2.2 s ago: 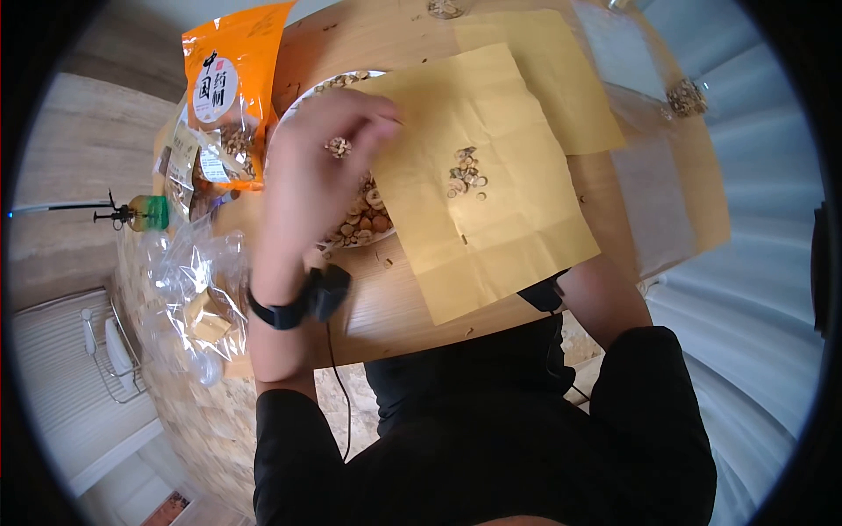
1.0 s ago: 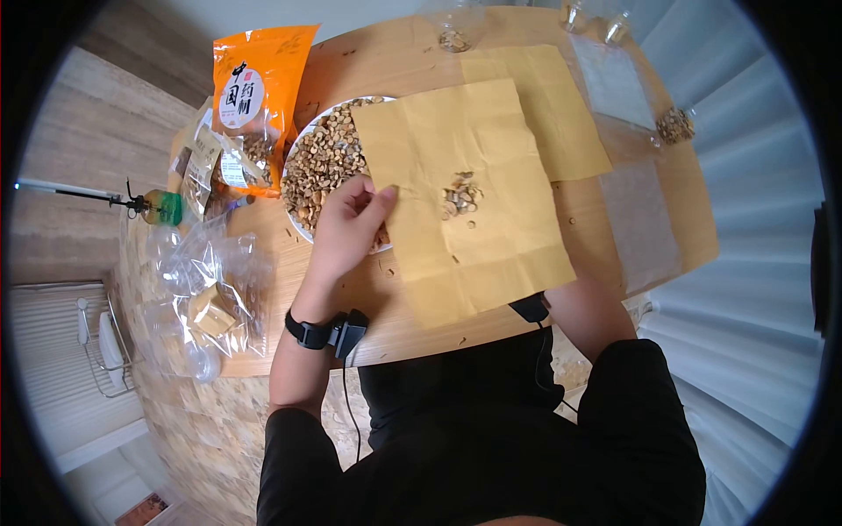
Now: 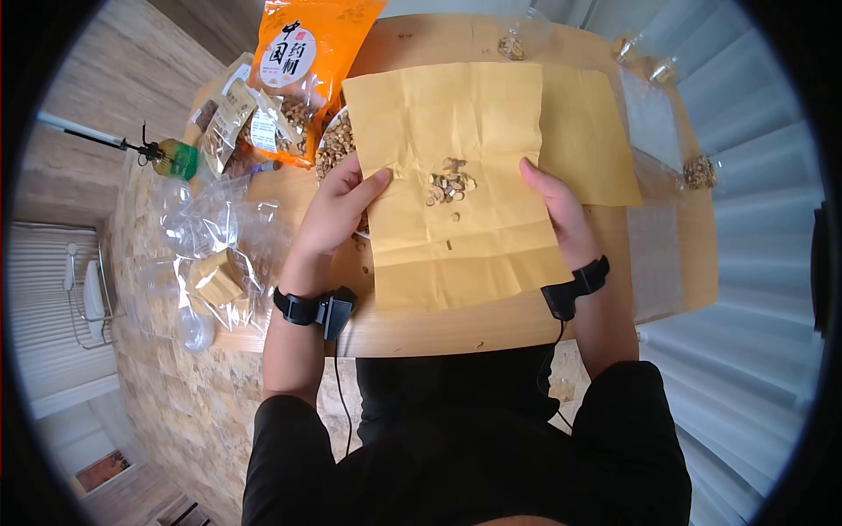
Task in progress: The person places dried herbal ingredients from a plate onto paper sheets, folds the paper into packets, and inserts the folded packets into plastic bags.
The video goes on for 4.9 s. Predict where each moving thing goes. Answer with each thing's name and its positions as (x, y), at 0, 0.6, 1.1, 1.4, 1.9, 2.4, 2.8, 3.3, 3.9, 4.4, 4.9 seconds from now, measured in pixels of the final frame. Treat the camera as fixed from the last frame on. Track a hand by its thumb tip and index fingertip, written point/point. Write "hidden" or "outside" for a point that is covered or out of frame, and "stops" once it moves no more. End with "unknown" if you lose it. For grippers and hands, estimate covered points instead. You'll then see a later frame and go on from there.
creased yellow paper with herbs: (455, 189) (456, 219) (446, 211) (450, 208) (452, 201) (454, 230) (449, 223) (445, 208) (454, 198) (445, 200) (444, 175)
left hand: (381, 164)/(390, 158) (378, 174)/(393, 162) (378, 174)/(390, 161) (377, 173)/(391, 162) (376, 173)/(391, 166) (374, 171)/(390, 170) (383, 170)/(389, 150) (381, 171)/(376, 148) (384, 204)/(388, 169) (384, 190)/(390, 165) (389, 190)/(390, 176)

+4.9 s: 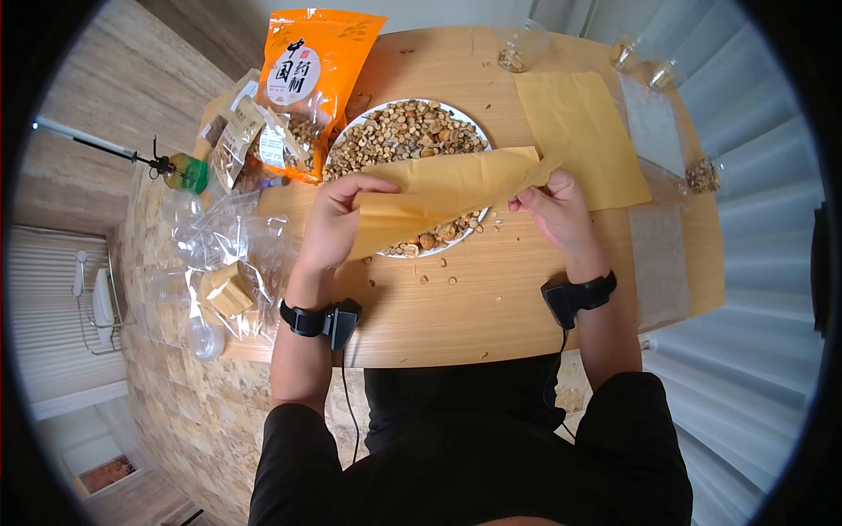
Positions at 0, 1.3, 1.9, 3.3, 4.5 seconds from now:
creased yellow paper with herbs: (445, 191) (441, 164) (444, 180) (416, 235) (427, 229)
left hand: (392, 206)/(393, 192) (372, 175)/(353, 141) (384, 194)/(379, 178) (408, 192)/(422, 187) (406, 199)/(418, 208)
right hand: (520, 194)/(513, 182) (513, 181)/(514, 143) (505, 187)/(505, 163) (440, 271)/(431, 283) (444, 247)/(435, 267)

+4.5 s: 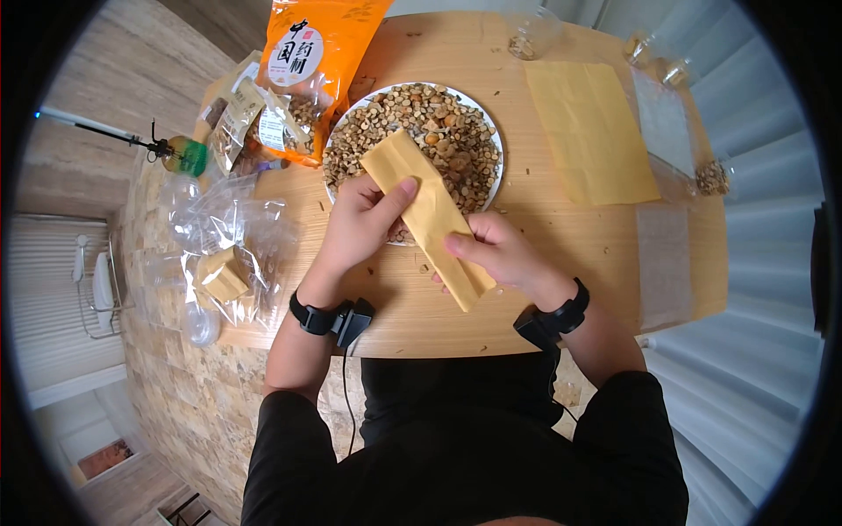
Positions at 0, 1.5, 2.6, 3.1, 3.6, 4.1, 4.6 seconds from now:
creased yellow paper with herbs: (429, 217) (449, 236) (477, 210) (461, 211) (464, 214) (472, 207) (464, 203)
left hand: (408, 184)/(420, 194) (412, 186)/(427, 178) (445, 229)/(455, 205) (447, 238)/(446, 219) (439, 219)/(437, 219) (432, 210)/(440, 186) (452, 236)/(453, 216)
right hand: (446, 237)/(436, 256) (456, 223)/(449, 248) (485, 188)/(458, 205) (466, 204)/(449, 219) (469, 200)/(456, 207) (479, 192)/(464, 196) (470, 197)/(457, 192)

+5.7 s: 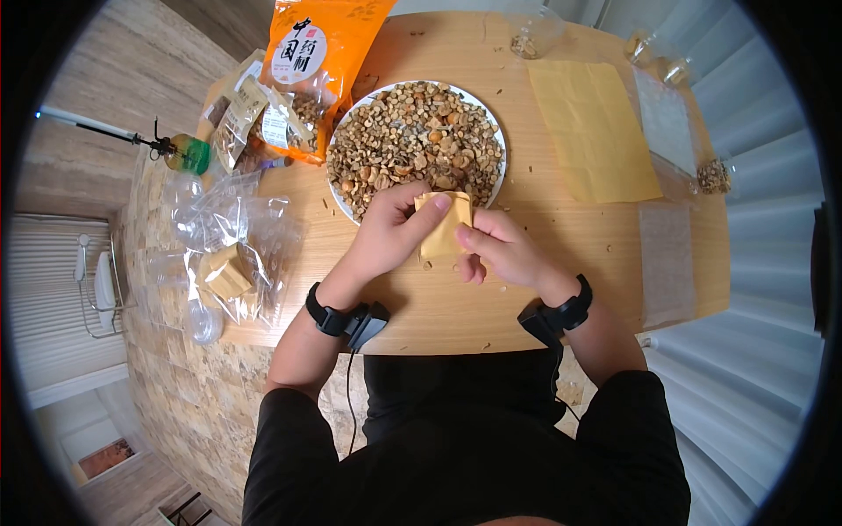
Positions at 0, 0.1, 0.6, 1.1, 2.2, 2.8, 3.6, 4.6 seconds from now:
creased yellow paper with herbs: (443, 225) (445, 228) (468, 202) (457, 221) (482, 207) (396, 222) (360, 245) (330, 238)
clear printed plastic bag: (666, 263) (666, 263) (666, 263) (666, 263) (666, 263) (677, 246) (767, 182) (490, 118)
left hand: (441, 199)/(432, 220) (447, 206)/(438, 226) (458, 224)/(462, 234) (440, 204)/(439, 237) (480, 171)/(470, 179) (409, 202)/(382, 176) (360, 242)/(367, 204) (342, 251)/(346, 201)
right hand: (457, 225)/(448, 244) (460, 220)/(450, 245) (481, 194)/(467, 228) (471, 236)/(477, 272) (561, 200)/(542, 217) (688, 266)/(695, 259) (802, 231)/(794, 223) (691, 41)/(684, 18)

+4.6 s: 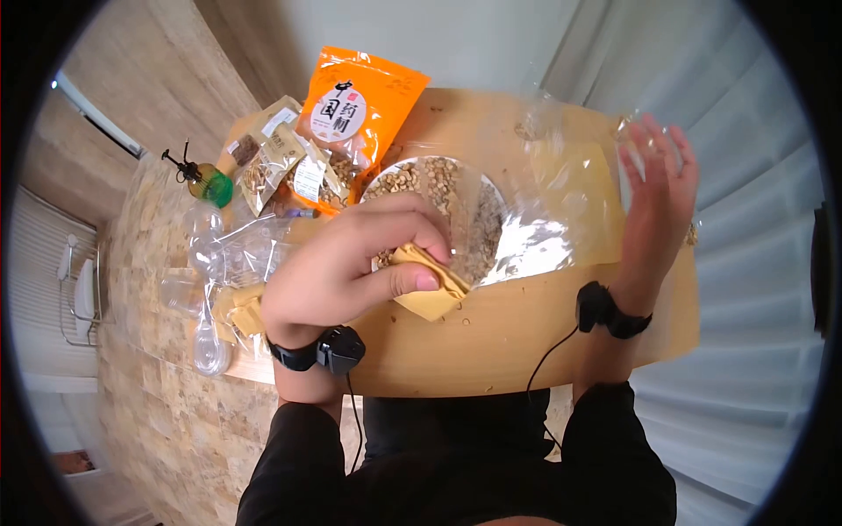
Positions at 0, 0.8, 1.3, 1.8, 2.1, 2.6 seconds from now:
creased yellow paper with herbs: (429, 285) (462, 275) (468, 295) (481, 274) (460, 241) (440, 182)
clear printed plastic bag: (526, 210) (461, 232) (499, 288) (483, 275) (487, 290) (484, 273)
left hand: (446, 294)/(437, 261) (455, 262)/(454, 242) (477, 331)/(460, 272) (491, 285)/(479, 250) (448, 215)/(451, 196) (414, 159)/(417, 143)
right hand: (660, 155)/(660, 130) (509, 277)/(483, 202) (554, 202)/(480, 226) (529, 223)/(494, 223) (523, 225)/(490, 217) (517, 230)/(488, 223)

